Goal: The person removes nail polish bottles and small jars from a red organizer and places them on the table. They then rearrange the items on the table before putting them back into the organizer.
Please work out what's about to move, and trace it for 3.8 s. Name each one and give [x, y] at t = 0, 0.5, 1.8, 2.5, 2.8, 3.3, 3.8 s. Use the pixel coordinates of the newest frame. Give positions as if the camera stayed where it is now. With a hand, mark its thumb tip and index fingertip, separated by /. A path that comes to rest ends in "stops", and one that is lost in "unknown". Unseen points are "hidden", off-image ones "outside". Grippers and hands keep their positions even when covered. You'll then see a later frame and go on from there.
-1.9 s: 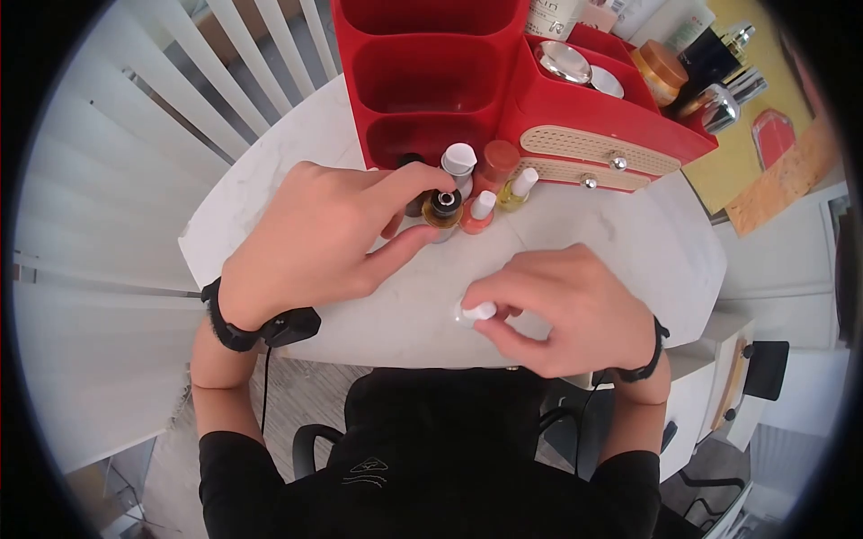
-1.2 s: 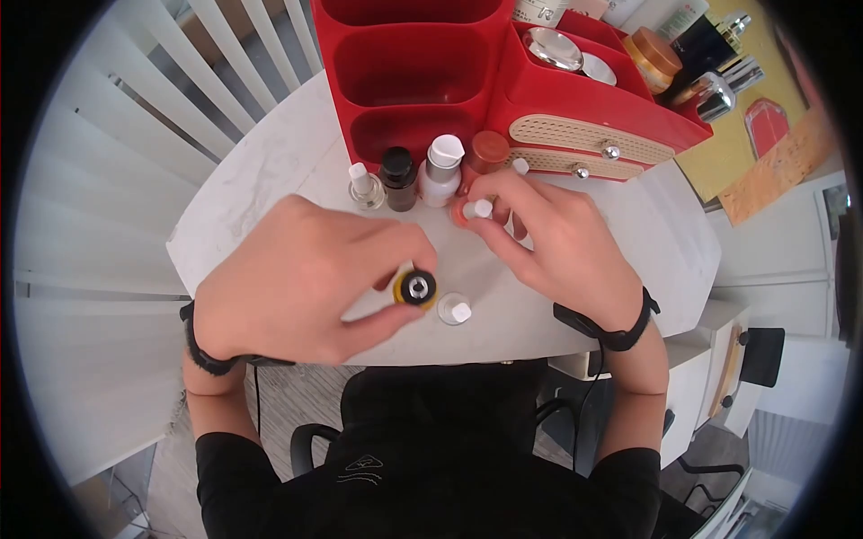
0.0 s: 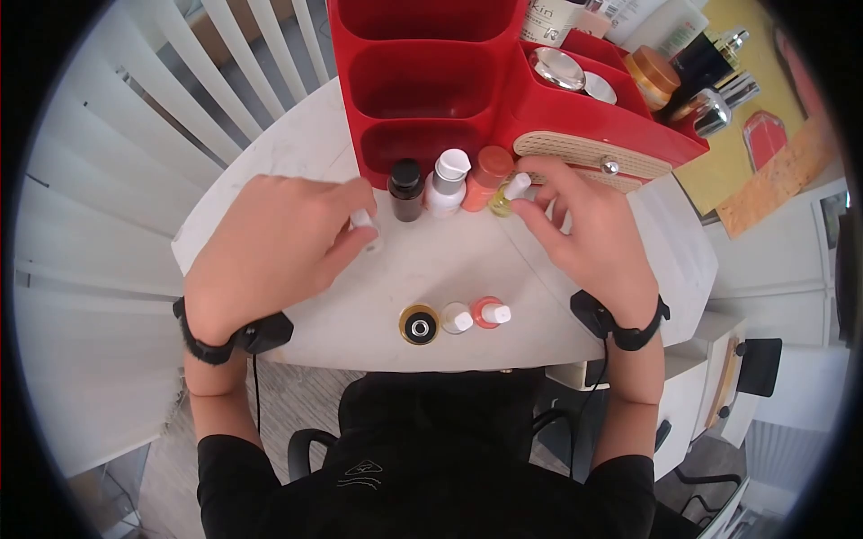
small clear glass bottle with white cap: [367, 232] [383, 311] [384, 304] stops
small yellow bottle with white cap: [508, 195] [494, 251] [466, 279] stops
dark brown bottle with black cap: [406, 190] [406, 190] [413, 274] stops
coral bottle with wide cap: [487, 178] [487, 178] [506, 225] [513, 268] stops
white pump bottle: [448, 182] [448, 182] [448, 182] [434, 180] [381, 235] [395, 292] [395, 292]
red cosmetics organizer with drawers: [512, 96] [512, 96] [512, 96] [512, 96] [512, 96] [512, 96] [501, 74]
left hand: [355, 229]/[356, 218] [364, 329]/[376, 302] [394, 288]/[421, 259] [435, 190]/[430, 160] [377, 244]/[384, 213] [355, 236]/[359, 175] [392, 144]/[377, 78]
right hand: [524, 205]/[529, 176] [514, 252]/[516, 235] [510, 234]/[520, 195] [530, 310]/[518, 254] [582, 280]/[579, 233] [682, 199]/[694, 183] [640, 178]/[651, 144]

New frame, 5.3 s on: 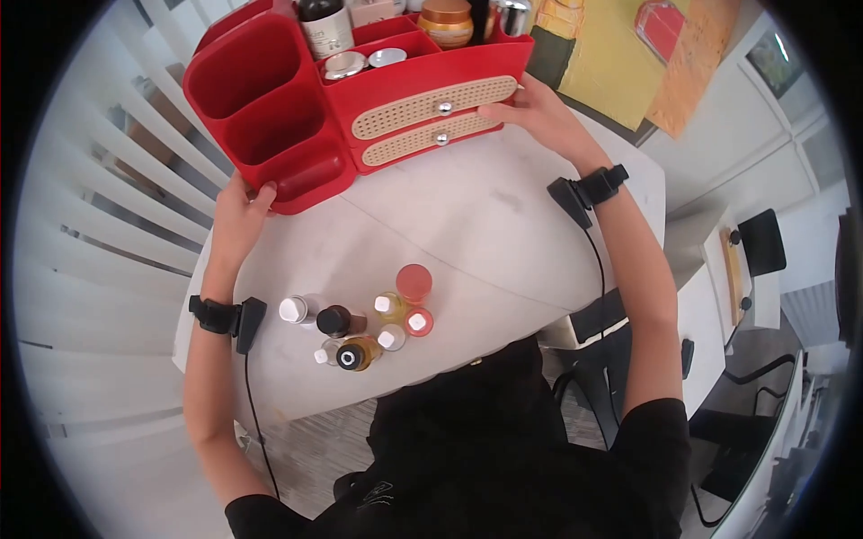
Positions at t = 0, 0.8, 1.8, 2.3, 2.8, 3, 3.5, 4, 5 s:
red cosmetics organizer with drawers: [340, 108] [350, 99] [365, 86] [346, 88] [350, 103] stops
left hand: [268, 182]/[265, 161] [268, 184]/[267, 170] [260, 191]/[260, 178] [261, 196]/[263, 183] [272, 209]/[263, 176] [276, 227]/[262, 185] [289, 245]/[274, 214] [285, 292]/[292, 230] [290, 283]/[311, 248]
right hand: [480, 107]/[483, 73] [465, 112]/[485, 72] [470, 127]/[518, 80] [471, 113]/[511, 71] [521, 130]/[550, 78] [580, 164]/[584, 114] [555, 148]/[556, 111] [564, 141]/[569, 100] [567, 189]/[572, 144]

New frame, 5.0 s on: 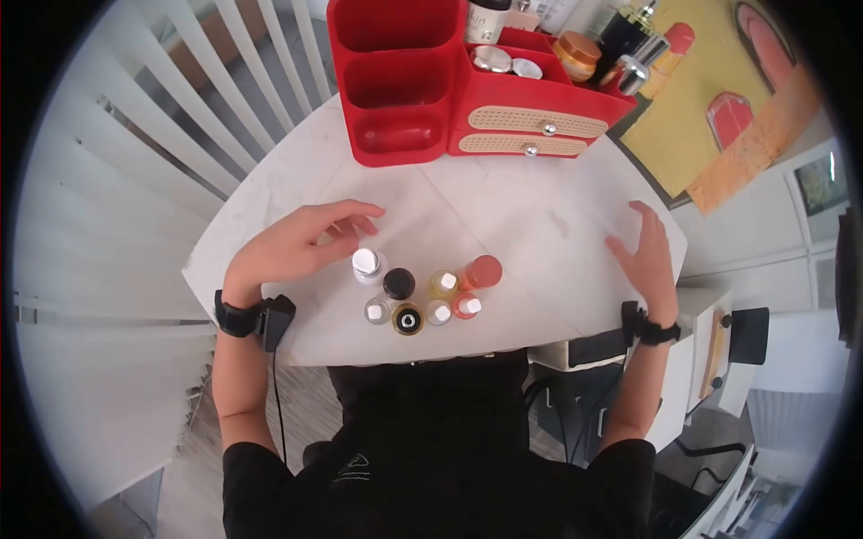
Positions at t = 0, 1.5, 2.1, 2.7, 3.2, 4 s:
amber bottle with black ringed cap: [407, 319] [407, 319] [407, 319] [407, 319] [407, 319] [343, 195]
small pink bottle with white cap: [467, 306] [467, 306] [467, 306] [467, 306] [467, 306] [407, 194]
small yellow bottle with white cap: [444, 284] [444, 284] [444, 284] [418, 175] [417, 164] [417, 164]
dark brown bottle with black cap: [398, 284] [398, 284] [398, 284] [381, 196] stops
coral bottle with wide cap: [480, 274] [389, 155] stops
white pump bottle: [368, 265] [358, 160] stops
left hand: [352, 241]/[382, 214] [367, 163]/[348, 153] [387, 289]/[401, 258] [381, 195]/[373, 176] [373, 254]/[370, 213] [344, 205]/[334, 187]
right hand: [613, 237]/[632, 201] [387, 159]/[394, 141] [450, 283]/[443, 262] [420, 168]/[422, 159] [455, 230]/[450, 204] [407, 197]/[407, 183]

